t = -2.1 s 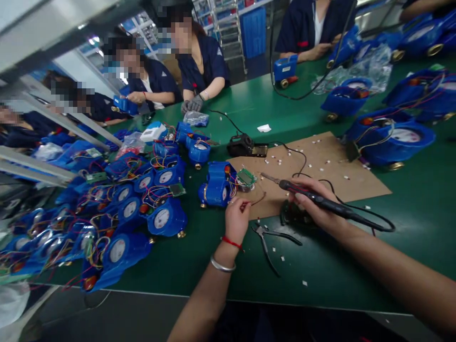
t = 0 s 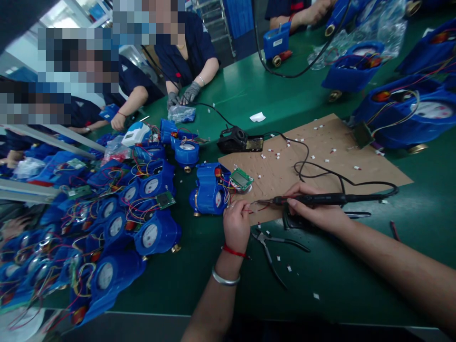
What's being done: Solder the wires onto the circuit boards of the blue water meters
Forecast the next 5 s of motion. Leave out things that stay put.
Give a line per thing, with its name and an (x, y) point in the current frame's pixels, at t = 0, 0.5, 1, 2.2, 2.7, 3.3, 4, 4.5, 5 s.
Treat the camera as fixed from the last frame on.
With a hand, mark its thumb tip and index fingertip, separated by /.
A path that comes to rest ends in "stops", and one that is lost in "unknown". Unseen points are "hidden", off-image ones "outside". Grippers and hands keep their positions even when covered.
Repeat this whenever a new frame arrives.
black soldering iron: (316, 199) (324, 194) (382, 122) outside outside outside (449, 107) (379, 135) (358, 153)
left hand: (247, 206)/(251, 206) (246, 206)/(248, 206) (245, 209)/(246, 206) (292, 264)/(312, 242) outside (382, 222)/(368, 212) (284, 219)/(290, 209) (213, 226)/(223, 210) (203, 236)/(202, 223)
right hand: (288, 201)/(288, 200) (302, 192)/(299, 192) (393, 111)/(386, 131) outside outside outside outside/(455, 124) (382, 136)/(364, 128) (359, 152)/(340, 145)

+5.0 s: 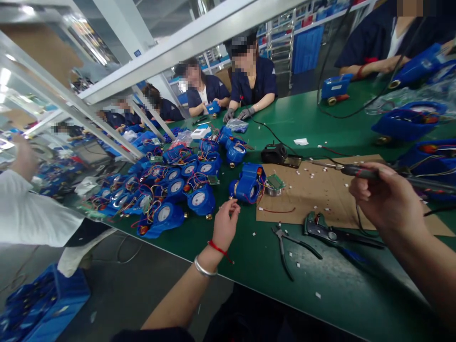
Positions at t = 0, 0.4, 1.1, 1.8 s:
black soldering iron: (378, 175) (362, 181) (336, 176) (329, 181)
left hand: (238, 208)/(239, 200) (253, 199)/(255, 196) (270, 188)/(272, 188) (271, 189)/(273, 188)
right hand: (379, 175)/(365, 167) (361, 177)/(348, 171) (317, 172)/(312, 168) (313, 181)/(316, 179)

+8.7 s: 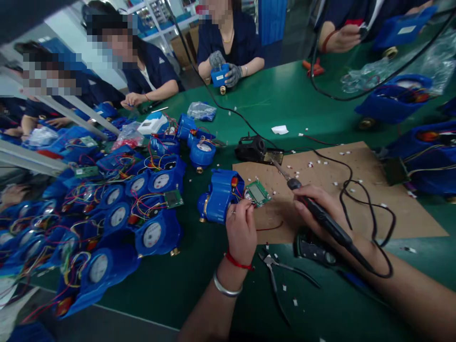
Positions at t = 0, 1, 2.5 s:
black soldering iron: (317, 211) (327, 201) (324, 202)
right hand: (298, 207)/(294, 195) (310, 198)/(306, 199) (302, 200)/(300, 202)

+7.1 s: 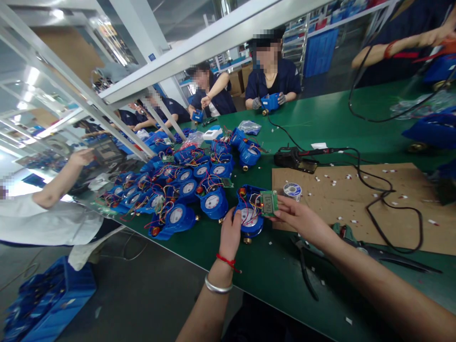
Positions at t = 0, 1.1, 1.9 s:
blue water meter with circuit board: (249, 213) (249, 212) (255, 203)
right hand: (274, 213)/(265, 195) (272, 212)/(264, 197) (255, 216)/(254, 208)

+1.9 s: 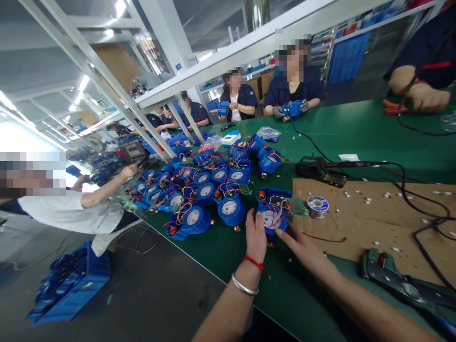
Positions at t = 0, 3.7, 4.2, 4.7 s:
blue water meter with circuit board: (273, 213) (260, 176) stops

